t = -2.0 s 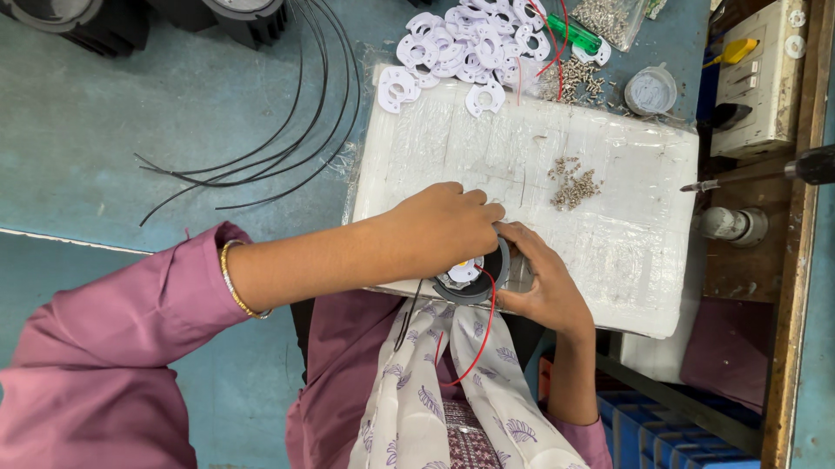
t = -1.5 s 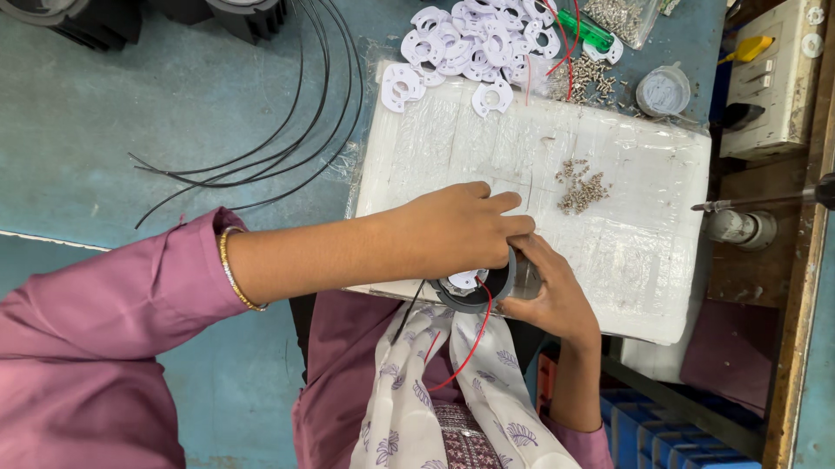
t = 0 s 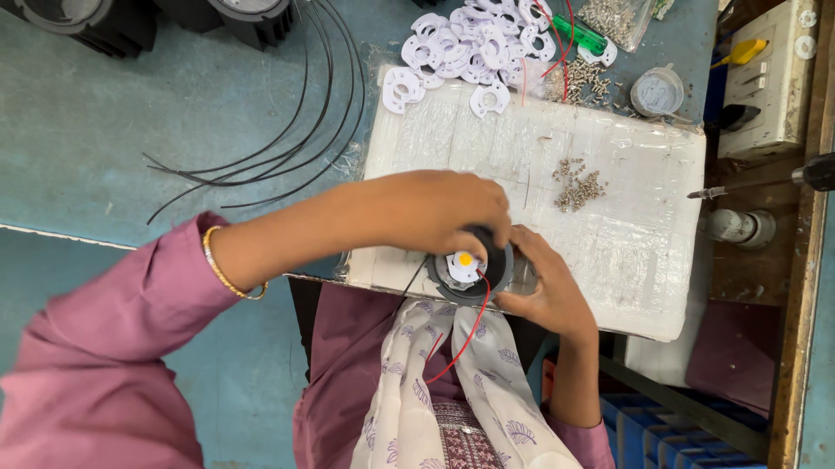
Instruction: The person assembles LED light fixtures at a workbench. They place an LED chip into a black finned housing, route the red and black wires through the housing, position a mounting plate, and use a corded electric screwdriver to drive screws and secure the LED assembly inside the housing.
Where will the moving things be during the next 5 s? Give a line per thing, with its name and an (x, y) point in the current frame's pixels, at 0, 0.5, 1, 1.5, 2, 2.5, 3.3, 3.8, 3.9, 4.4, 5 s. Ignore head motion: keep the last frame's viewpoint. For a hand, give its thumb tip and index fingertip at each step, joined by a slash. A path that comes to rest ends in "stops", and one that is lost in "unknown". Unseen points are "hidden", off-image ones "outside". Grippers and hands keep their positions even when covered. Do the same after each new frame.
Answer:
black finned housing: (470, 266) (461, 269) (459, 298) (463, 291) (464, 290) (464, 290) (463, 292) (463, 292) (463, 292) (463, 293) (469, 297)
wired LED chip with white mounting plate: (463, 264) (456, 266) (451, 286) (462, 283) (462, 283) (463, 284) (462, 285) (463, 283) (462, 284) (460, 285) (464, 294)
left hand: (472, 260)/(494, 243) (442, 245)/(438, 232) (447, 293)/(439, 274) (427, 288)/(429, 270) (425, 292)/(430, 270) (430, 295)/(435, 269) (424, 299)/(439, 270) (423, 299)/(429, 281) (425, 295)/(430, 277) (431, 294)/(438, 272) (441, 289)/(456, 266)
right hand: (493, 299)/(501, 229) (455, 321)/(500, 240) (471, 330)/(449, 252) (467, 328)/(456, 243) (468, 327)/(457, 242) (469, 326)/(458, 241) (468, 329)/(458, 244) (469, 328)/(458, 243) (469, 328)/(458, 243) (466, 328)/(455, 244) (473, 330)/(460, 242)

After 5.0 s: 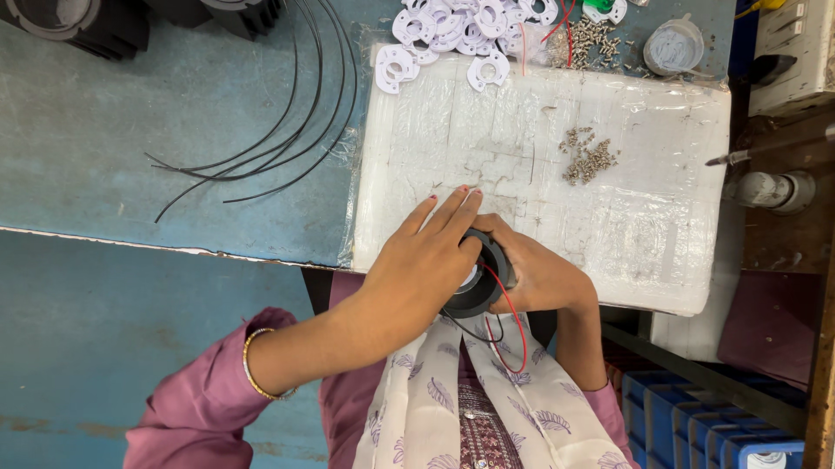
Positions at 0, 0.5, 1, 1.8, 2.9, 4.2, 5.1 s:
small silver screw: hidden hidden hidden hidden hidden (570, 148) (479, 266)
right hand: (483, 310)/(466, 221) (486, 312)/(466, 219) (487, 313)/(474, 206) (450, 301)/(479, 220) (474, 310)/(473, 218) (578, 160)/(574, 146) (491, 280)/(484, 261)

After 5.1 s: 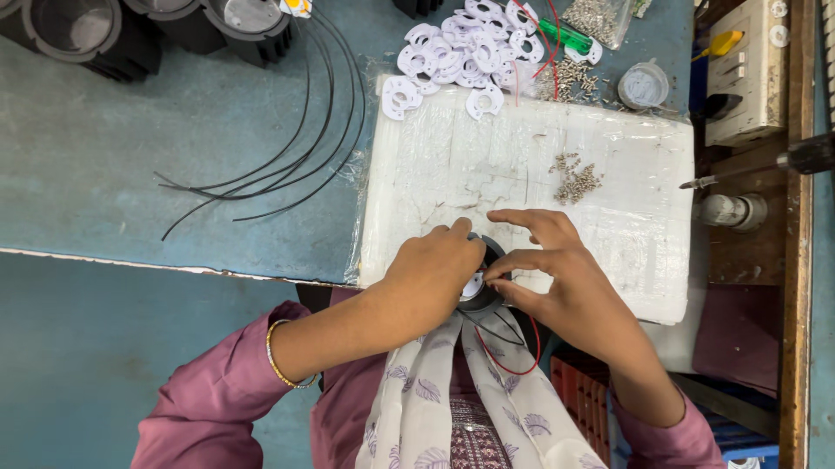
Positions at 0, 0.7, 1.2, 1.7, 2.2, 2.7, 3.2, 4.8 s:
green electric screwdriver: (812, 155) (812, 155) (812, 155) (812, 155) (812, 155) (812, 155) (796, 221) (692, 265)
left hand: (449, 281)/(467, 264) (455, 280)/(469, 263) (458, 272)/(468, 258) (466, 272)/(475, 260) (468, 273)/(474, 261) (467, 268)/(472, 258) (463, 269)/(475, 256) (468, 272)/(483, 257)
right hand: (496, 292)/(490, 275) (494, 281)/(484, 264) (626, 338)/(641, 256) (478, 342)/(485, 279) (490, 341)/(490, 280) unknown

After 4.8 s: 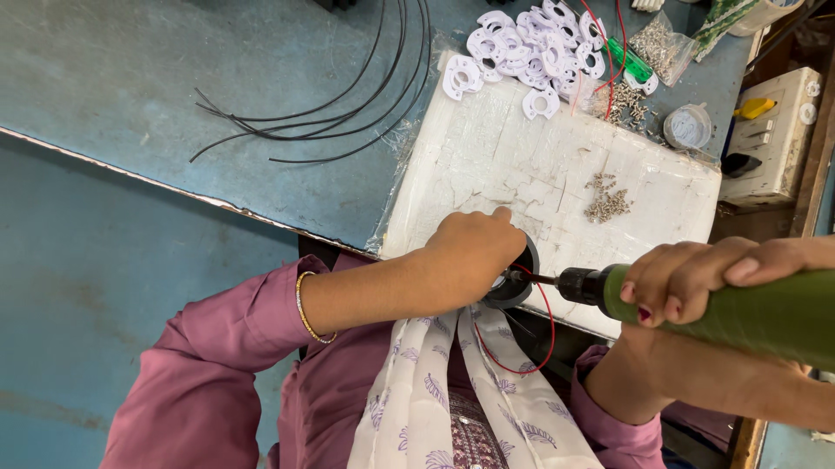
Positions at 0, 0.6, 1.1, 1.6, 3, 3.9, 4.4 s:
black finned housing: (510, 271) (504, 267) (496, 264) (489, 254) stops
wired LED chip with white mounting plate: (498, 280) (491, 270) (485, 264) (478, 251) (484, 259) stops
green electric screwdriver: (705, 306) (763, 262) (818, 219) stops
left hand: (484, 270)/(502, 258) (482, 271)/(496, 249) (487, 309)/(484, 220) (469, 234)/(491, 211) (459, 268)/(467, 252) stops

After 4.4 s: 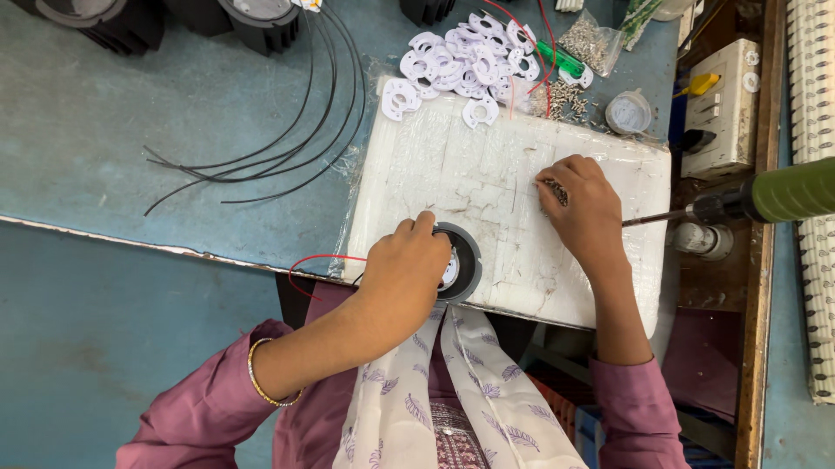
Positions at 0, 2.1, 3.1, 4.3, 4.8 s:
wired LED chip with white mounting plate: (449, 268) (455, 270) hidden hidden (429, 261)
green electric screwdriver: (780, 194) (741, 202) (619, 225) (618, 218) (621, 207)
left hand: (419, 278)/(430, 262) (432, 277)/(436, 261) (435, 277)/(442, 266) (434, 277)/(438, 265) (422, 396)/(405, 335)
right hand: (539, 187)/(541, 178) outside/(828, 211) (597, 211)/(598, 207) (574, 199)/(586, 208) (586, 198)/(589, 200)

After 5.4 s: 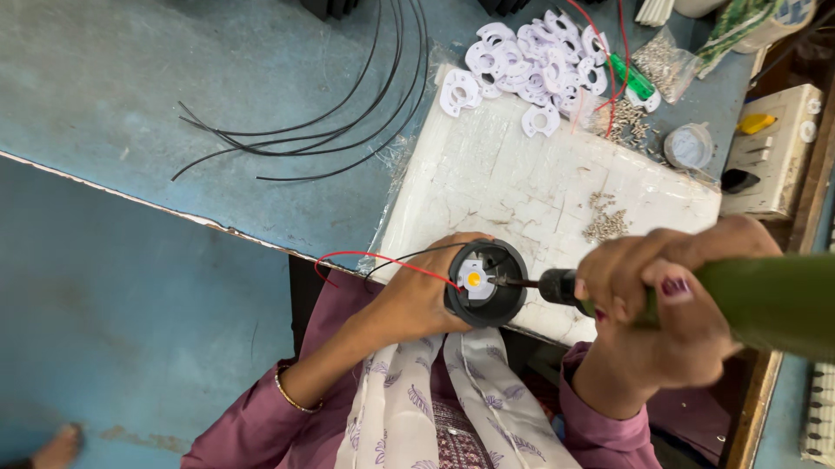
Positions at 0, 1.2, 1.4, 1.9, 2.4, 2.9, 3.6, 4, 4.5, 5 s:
black finned housing: (485, 281) (485, 286) (485, 284) (487, 285) (487, 285) (482, 282) (477, 290) (488, 285) (438, 222) (452, 224)
wired LED chip with white mounting plate: (475, 279) (475, 281) (476, 280) (477, 279) (476, 279) (474, 277) (472, 283) (482, 275) (438, 219) (446, 220)
green electric screwdriver: (711, 298) (717, 319) (709, 315) (700, 312) (683, 330) (690, 354) outside outside stops
left hand: (484, 321)/(490, 242) (479, 326)/(495, 254) (478, 325)/(492, 251) (482, 324)/(494, 253) (482, 326)/(493, 244) (481, 324)/(487, 245) (473, 319)/(488, 251) (477, 316)/(489, 235) (452, 182)/(457, 121) (460, 177)/(467, 122)
right hand: (678, 279)/(678, 265) (668, 292)/(668, 276) (664, 279)/(663, 270) (653, 268)/(669, 265) (615, 307)/(620, 289) (586, 297)/(603, 296) outside (504, 275)/(515, 242) (489, 254)/(504, 210) (600, 283)/(590, 261)

